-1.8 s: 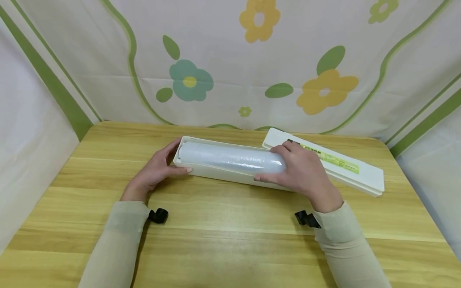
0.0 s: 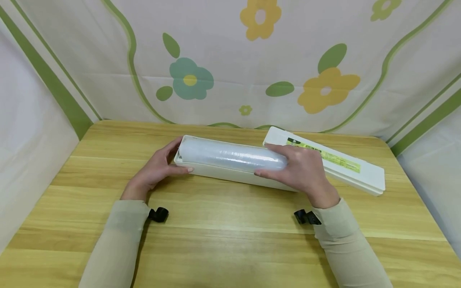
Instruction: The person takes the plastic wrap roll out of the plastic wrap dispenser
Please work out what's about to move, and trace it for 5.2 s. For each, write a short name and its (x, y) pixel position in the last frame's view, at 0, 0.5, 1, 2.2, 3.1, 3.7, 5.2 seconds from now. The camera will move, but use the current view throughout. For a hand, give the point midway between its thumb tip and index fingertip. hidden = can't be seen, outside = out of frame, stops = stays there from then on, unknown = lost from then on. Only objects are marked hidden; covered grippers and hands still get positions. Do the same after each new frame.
plastic wrap roll: (241, 156) (242, 153) (243, 154) (252, 181) (261, 187) (267, 189) (273, 193)
right hand: (263, 162) (264, 160) (265, 160) (282, 185) (285, 191) (296, 195) (302, 203)

